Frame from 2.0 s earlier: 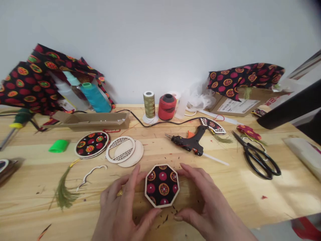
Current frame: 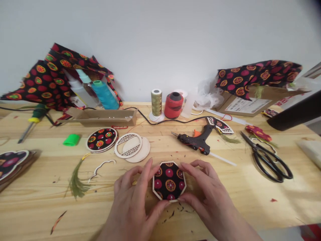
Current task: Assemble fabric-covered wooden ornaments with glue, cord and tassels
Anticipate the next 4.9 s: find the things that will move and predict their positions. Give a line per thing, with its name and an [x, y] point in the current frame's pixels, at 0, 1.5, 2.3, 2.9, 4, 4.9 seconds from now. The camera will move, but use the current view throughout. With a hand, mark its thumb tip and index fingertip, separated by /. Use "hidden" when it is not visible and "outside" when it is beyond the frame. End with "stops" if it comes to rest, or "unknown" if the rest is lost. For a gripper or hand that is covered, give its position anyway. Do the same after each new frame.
left hand: [160, 192]/[152, 160] [163, 191]/[158, 155] [163, 191]/[161, 156] [162, 191]/[161, 155] [162, 189]/[160, 156] [152, 188]/[150, 161]
right hand: [185, 189]/[181, 166] [181, 191]/[177, 163] [180, 191]/[175, 163] [180, 190]/[175, 163] [181, 190]/[174, 164] [181, 190]/[173, 165]

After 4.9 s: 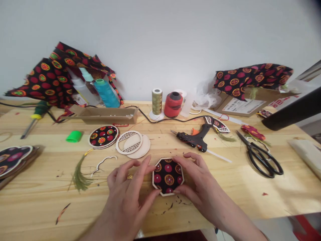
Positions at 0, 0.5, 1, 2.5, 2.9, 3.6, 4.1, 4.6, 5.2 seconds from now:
left hand: [152, 183]/[151, 156] [162, 181]/[160, 151] [162, 181]/[161, 151] [159, 180]/[157, 153] [157, 187]/[152, 156] [159, 184]/[154, 155] stops
right hand: [180, 184]/[172, 160] [179, 186]/[172, 161] [179, 185]/[172, 160] [197, 195]/[184, 181] [181, 188]/[181, 159] [181, 186]/[178, 159] [180, 184]/[178, 158] [179, 186]/[178, 160] [191, 173]/[184, 153]

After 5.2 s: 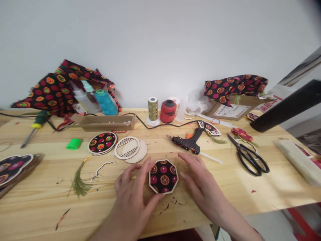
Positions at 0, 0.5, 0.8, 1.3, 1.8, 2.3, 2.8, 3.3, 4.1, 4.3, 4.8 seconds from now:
right hand: [185, 174]/[178, 155] [176, 162]/[157, 153] unknown

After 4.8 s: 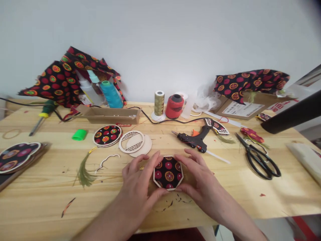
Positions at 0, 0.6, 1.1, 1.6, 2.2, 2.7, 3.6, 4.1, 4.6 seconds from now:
right hand: [180, 182]/[175, 158] [181, 186]/[175, 158] [182, 184]/[180, 157] [175, 185]/[169, 157] [174, 184]/[167, 158] [188, 176]/[193, 147] [197, 188]/[187, 160] [175, 190]/[173, 157] [175, 185]/[172, 156]

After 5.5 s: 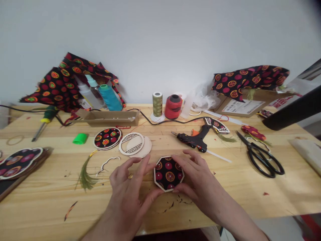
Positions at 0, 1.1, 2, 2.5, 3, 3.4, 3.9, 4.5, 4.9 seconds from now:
octagonal fabric-covered wooden ornament: [169, 173] [169, 173] [169, 173] [170, 173] [169, 173] [169, 173] [169, 173] [171, 175] [170, 184]
left hand: [158, 182]/[150, 153] [158, 180]/[150, 152] [161, 184]/[152, 154] [163, 184]/[151, 151] [163, 185]/[151, 152] [161, 186]/[151, 154] [160, 183]/[151, 153] [162, 187]/[148, 153] [157, 172]/[149, 155]
right hand: [178, 184]/[171, 158] [178, 185]/[173, 157] [177, 186]/[173, 158] [177, 186]/[175, 156] [176, 191]/[178, 155] [179, 187]/[178, 155] [179, 186]/[177, 154] [182, 188]/[181, 155] [184, 199]/[182, 161]

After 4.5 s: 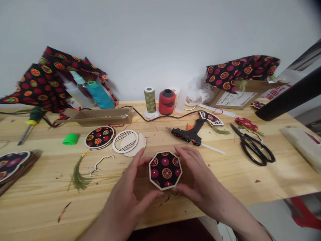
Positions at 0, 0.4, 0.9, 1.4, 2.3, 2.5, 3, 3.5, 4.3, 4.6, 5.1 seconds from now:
octagonal fabric-covered wooden ornament: [166, 170] [164, 179] [163, 182] [166, 183] [166, 180] [165, 178] [163, 175] [167, 175] [164, 178] [167, 180] [168, 181]
left hand: [156, 183]/[142, 150] [150, 168]/[143, 151] [148, 172]/[143, 154] [153, 180]/[154, 167] [142, 184]/[156, 179] [137, 188]/[155, 184] [132, 189]/[157, 193] [136, 184]/[140, 164] [150, 175]/[152, 166] [153, 179]/[155, 170] [155, 181]/[156, 172]
right hand: [176, 182]/[175, 149] [179, 192]/[174, 155] [179, 198]/[180, 155] [179, 176]/[176, 176] [184, 178]/[179, 173] [186, 177]/[178, 171] [187, 173]/[182, 160] [183, 170]/[183, 154] [180, 173]/[176, 162] [180, 171]/[177, 169] [181, 169]/[180, 173]

